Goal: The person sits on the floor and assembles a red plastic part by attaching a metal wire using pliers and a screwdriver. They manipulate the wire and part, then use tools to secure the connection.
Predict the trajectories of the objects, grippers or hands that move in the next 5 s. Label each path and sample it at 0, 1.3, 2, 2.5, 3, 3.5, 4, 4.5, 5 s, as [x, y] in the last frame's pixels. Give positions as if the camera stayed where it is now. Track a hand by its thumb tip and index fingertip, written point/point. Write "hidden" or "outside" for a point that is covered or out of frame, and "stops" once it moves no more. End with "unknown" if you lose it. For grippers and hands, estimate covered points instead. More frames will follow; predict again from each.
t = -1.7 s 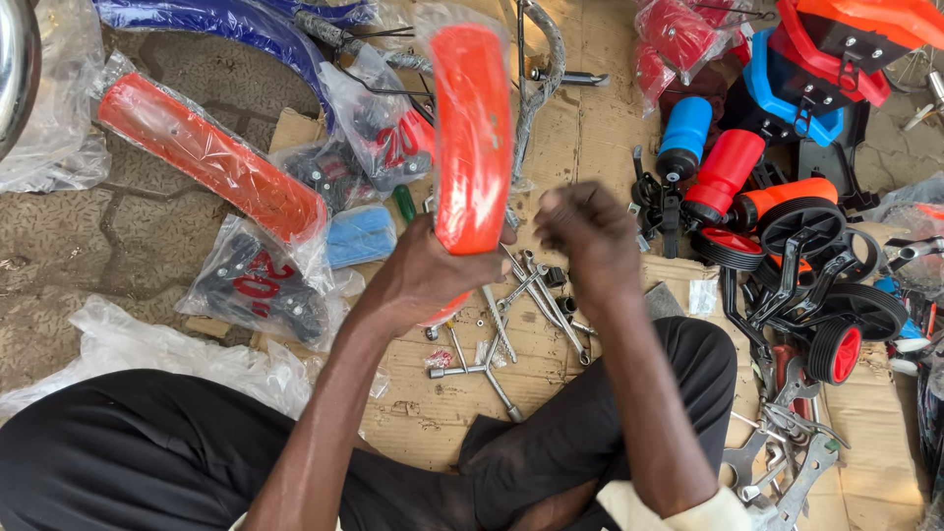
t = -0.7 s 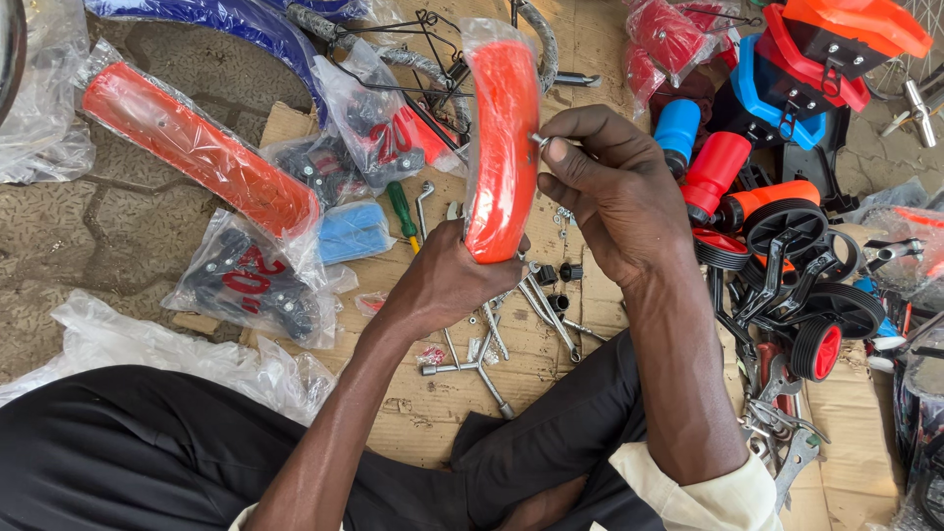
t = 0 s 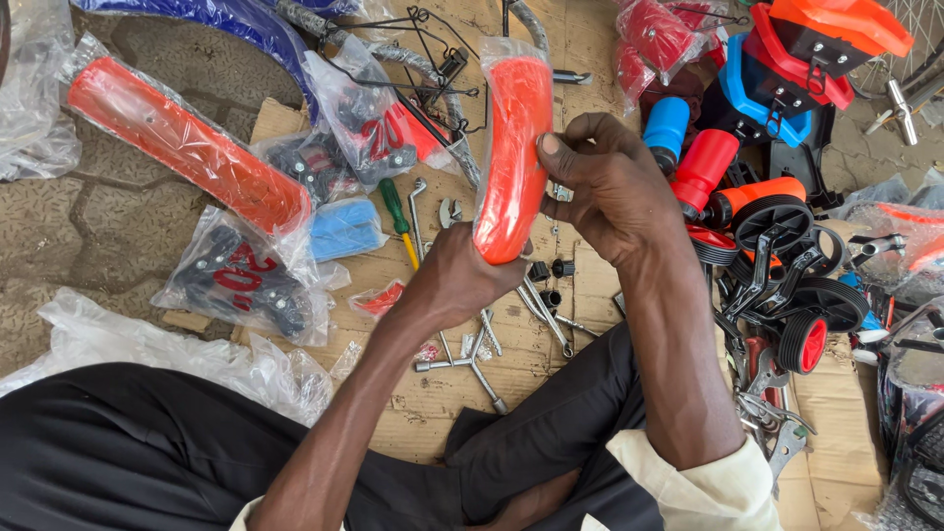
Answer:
red plastic mudguard in clear wrap: [516, 155] [413, 348] [405, 357] [408, 353] [415, 350] [416, 347] [415, 345] [414, 339] [406, 340]
black bent wire stay: [398, 86] [398, 86] [398, 86] [398, 86] [398, 86] [386, 86] [393, 112] [401, 139] [401, 139]
left hand: [520, 265]/[508, 266] [449, 248]/[455, 236] [455, 260]/[455, 259] [454, 264]/[452, 263] [450, 267]/[449, 265] [449, 261]/[448, 260] [448, 265]/[447, 262] stops
right hand: [552, 142]/[559, 126] [466, 227]/[474, 186] [467, 253]/[458, 245] [465, 250]/[462, 242] [461, 250]/[454, 240] [439, 63]/[447, 66] [594, 82]/[595, 83] [752, 83]/[736, 94] [560, 74]/[556, 77]

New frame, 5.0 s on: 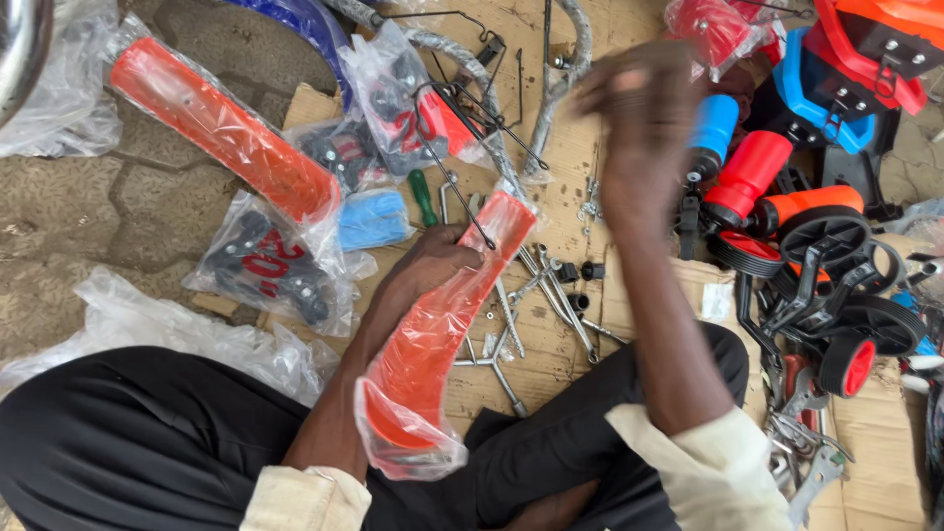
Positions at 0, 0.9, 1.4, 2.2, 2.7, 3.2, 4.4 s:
red plastic mudguard in clear wrap: [431, 327] [438, 323] [434, 321] [444, 318] [430, 309] [413, 318] [414, 329]
black bent wire stay: [440, 125] [490, 169] [506, 230] [495, 236] [478, 227] [473, 237] [474, 239]
small silver screw: hidden hidden hidden [490, 232] [472, 218] [460, 222] hidden
left hand: [481, 259]/[482, 250] [481, 256]/[489, 246] [481, 252]/[485, 243] [483, 249]/[485, 244] [464, 221]/[466, 229] [456, 223]/[453, 233] [456, 226]/[446, 228]
right hand: [629, 64]/[623, 67] [616, 55]/[618, 61] [660, 100]/[668, 125] [649, 154]/[652, 172] [597, 286]/[602, 271] [498, 319]/[489, 306] [475, 239]/[468, 222]

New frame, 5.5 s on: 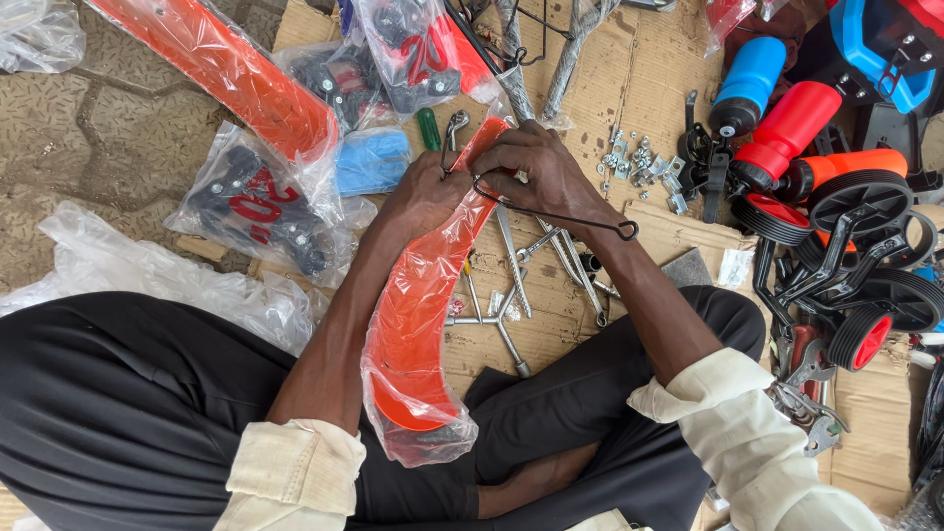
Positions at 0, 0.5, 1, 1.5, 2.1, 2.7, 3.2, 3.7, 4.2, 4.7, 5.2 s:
red plastic mudguard in clear wrap: [416, 280] [419, 280] [423, 278] [423, 275] [421, 271] [416, 273] [418, 275] [422, 268] [422, 269] [424, 270] [446, 254]
black bent wire stay: [482, 192] [487, 193] [488, 191] [489, 192] [486, 189] [484, 189] [485, 191] [486, 190] [486, 188] [487, 189] [480, 156]
left hand: [465, 175]/[456, 177] [467, 177]/[464, 181] [466, 176]/[465, 182] [466, 177]/[466, 183] [467, 175]/[467, 179] [465, 177]/[464, 183] [466, 176]/[467, 183] [464, 175]/[467, 180] [467, 175]/[471, 177] [463, 175]/[464, 184] [464, 154]/[470, 147]
right hand: [485, 188]/[480, 172] [487, 185]/[483, 171] [488, 184]/[482, 165] [487, 185]/[489, 169] [486, 183]/[488, 171] [485, 184]/[486, 171] [487, 183]/[486, 168] [483, 181]/[486, 170] [485, 178]/[487, 166] [484, 179]/[483, 168] [555, 222]/[547, 211]

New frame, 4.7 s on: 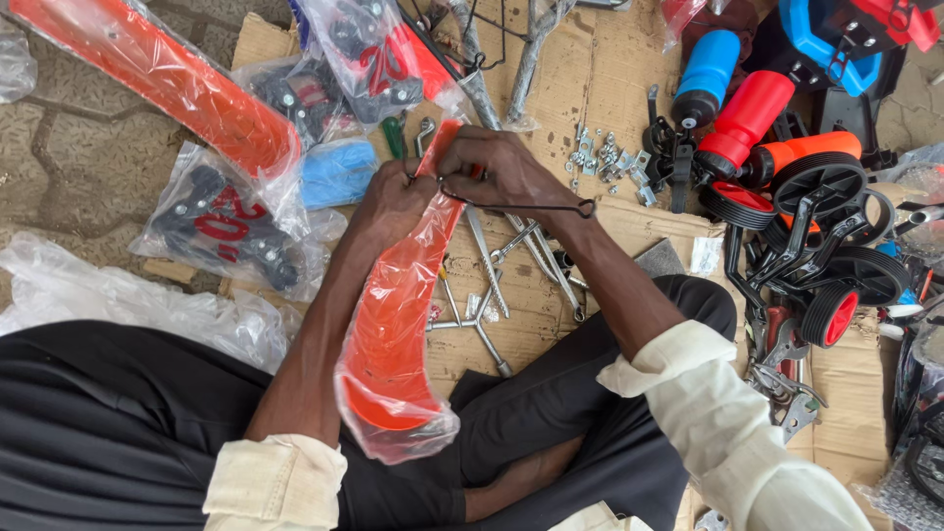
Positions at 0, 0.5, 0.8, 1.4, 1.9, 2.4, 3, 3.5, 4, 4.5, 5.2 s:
red plastic mudguard in clear wrap: [394, 280] [415, 263] [413, 270] [418, 288] [424, 279] [416, 279] [417, 293] [412, 292] [416, 288] stops
black bent wire stay: [450, 195] [442, 162] [436, 166] [450, 174] [452, 176] [451, 174] [455, 181] stops
small silver spanner: [515, 240] [515, 240] [495, 208] [440, 120] [483, 182] [502, 127] [436, 132] [443, 133] [481, 191] [448, 132] [489, 160]
left hand: [426, 183]/[429, 191] [425, 161]/[431, 154] [418, 159]/[429, 160] [429, 172]/[437, 178] [431, 166]/[432, 175] [433, 166]/[430, 157] [435, 173]/[441, 175] stops
right hand: [444, 186]/[443, 175] [520, 224]/[511, 213] [543, 212]/[541, 203] [442, 124]/[428, 97] [490, 166]/[504, 180] [503, 141]/[523, 72] [452, 117]/[441, 102] [449, 118]/[448, 98] [490, 190]/[493, 201] [461, 122]/[469, 111] [502, 153]/[504, 157]

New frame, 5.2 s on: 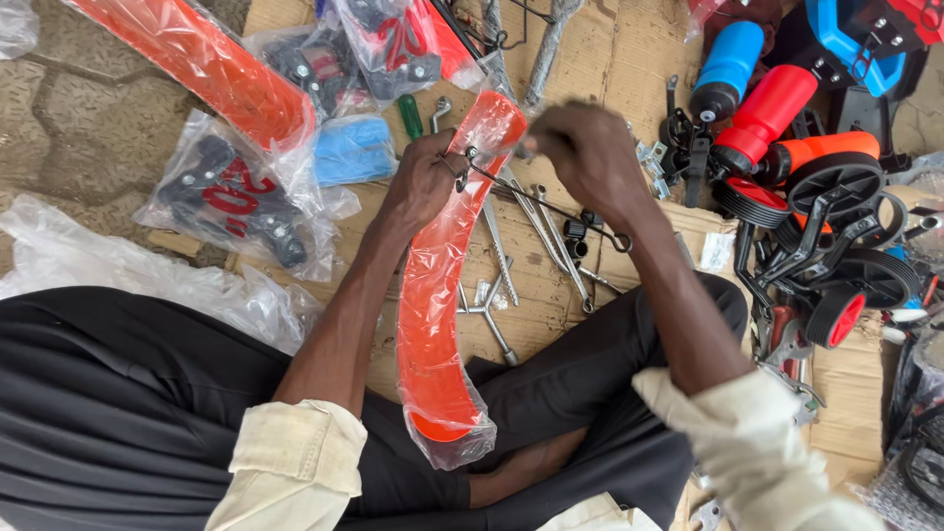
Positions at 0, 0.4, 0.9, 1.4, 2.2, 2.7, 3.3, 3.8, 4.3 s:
small silver spanner: [519, 145] [477, 123] [474, 123] [503, 171] [477, 122] [500, 184] [482, 118] [506, 138] [506, 181]
right hand: [527, 139]/[529, 143] [480, 108]/[479, 93] [467, 110]/[474, 95] [510, 171]/[524, 185] [477, 100]/[484, 90] [510, 188]/[516, 198] [490, 105]/[489, 98] [522, 127]/[532, 133] [516, 183]/[525, 195]

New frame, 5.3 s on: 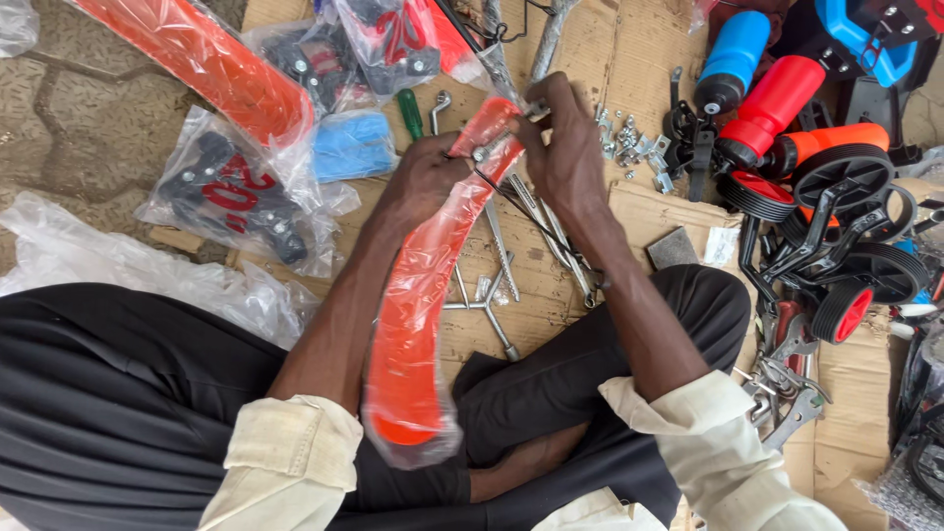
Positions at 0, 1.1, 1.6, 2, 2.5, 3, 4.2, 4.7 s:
red plastic mudguard in clear wrap: [420, 274] [414, 261] [580, 133] [439, 15] outside [378, 0] [367, 22] [344, 49]
black bent wire stay: [478, 171] [493, 148] [584, 90] outside outside outside outside [266, 8]
screwdriver with green handle and yellow shaft: [417, 137] [417, 137] [417, 137] [451, 192] [592, 160] [572, 192] [547, 203] [495, 223]
small silver spanner: [513, 130] [576, 114] hidden hidden hidden hidden hidden hidden
small silver screw: hidden hidden hidden hidden hidden outside [414, 24] [392, 62]
left hand: [468, 164]/[473, 163] [516, 199]/[521, 138] [617, 154]/[670, 106] [453, 52]/[456, 1] [429, 13]/outside [435, 36]/outside outside/[321, 24] outside/[314, 57]
right hand: [512, 119]/[531, 97] [538, 127]/[560, 109] [548, 146]/[556, 124] [442, 151]/[417, 133] [603, 238]/[602, 203] [607, 296]/[626, 239] [605, 305]/[625, 255] [553, 316]/[566, 290]

